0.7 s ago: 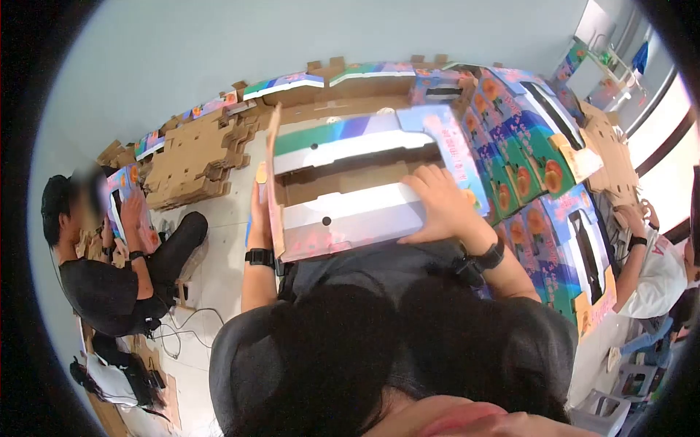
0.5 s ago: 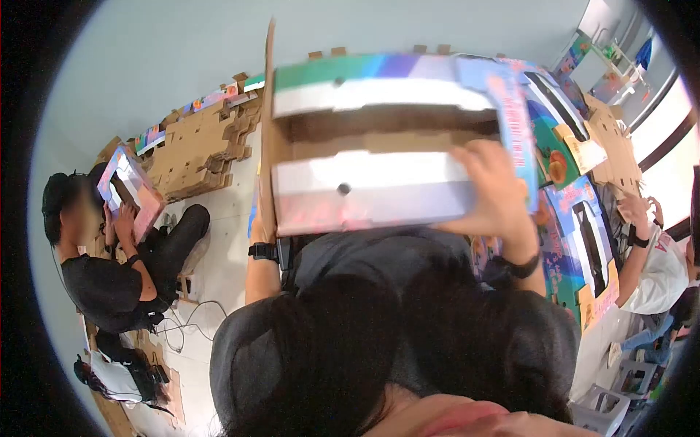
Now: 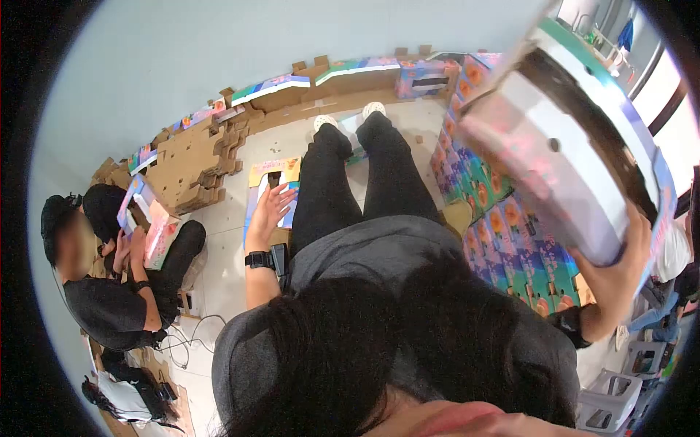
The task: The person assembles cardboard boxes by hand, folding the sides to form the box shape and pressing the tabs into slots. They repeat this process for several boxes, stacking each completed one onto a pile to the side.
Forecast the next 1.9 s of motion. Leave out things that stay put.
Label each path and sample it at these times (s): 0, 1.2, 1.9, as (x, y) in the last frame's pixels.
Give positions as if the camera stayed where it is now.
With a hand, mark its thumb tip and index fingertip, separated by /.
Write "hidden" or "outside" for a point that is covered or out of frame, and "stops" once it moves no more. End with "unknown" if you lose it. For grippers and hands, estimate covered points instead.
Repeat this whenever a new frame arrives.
colorful printed cardboard box: (569, 142) (518, 105) (506, 106)
left hand: (268, 185)/(287, 185) (279, 192)/(291, 187) (215, 218)/(227, 210)
right hand: (590, 251)/(629, 201) (504, 109)/(534, 105) (360, 199)/(374, 187)

